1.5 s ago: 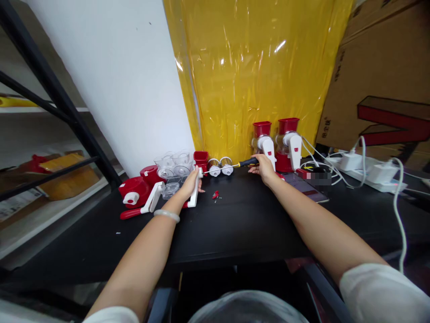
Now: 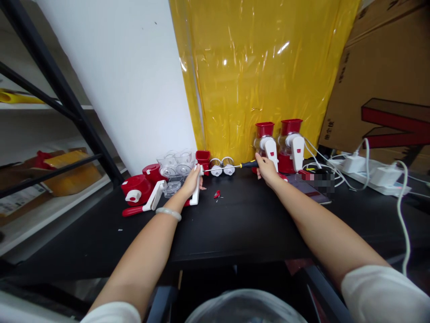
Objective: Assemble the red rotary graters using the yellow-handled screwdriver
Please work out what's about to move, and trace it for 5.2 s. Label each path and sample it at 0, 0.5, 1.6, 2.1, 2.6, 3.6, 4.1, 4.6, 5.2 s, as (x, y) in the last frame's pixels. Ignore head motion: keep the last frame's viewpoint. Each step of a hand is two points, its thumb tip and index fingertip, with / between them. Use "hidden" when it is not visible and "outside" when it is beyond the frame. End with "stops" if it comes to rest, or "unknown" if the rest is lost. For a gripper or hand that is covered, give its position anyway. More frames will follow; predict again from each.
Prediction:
left hand: (200, 163)/(202, 171) (208, 168)/(204, 171) (209, 169)/(204, 171) (209, 169)/(204, 171) (203, 164)/(203, 172) (201, 164)/(203, 172) (203, 165)/(203, 171) (208, 171)/(201, 163) (202, 161)/(204, 171)
right hand: (254, 154)/(256, 164) (258, 159)/(254, 158) (260, 160)/(254, 159) (259, 158)/(255, 158) (258, 153)/(257, 164) (257, 158)/(255, 158) (257, 154)/(257, 164) (260, 154)/(255, 166) (257, 158)/(257, 155)

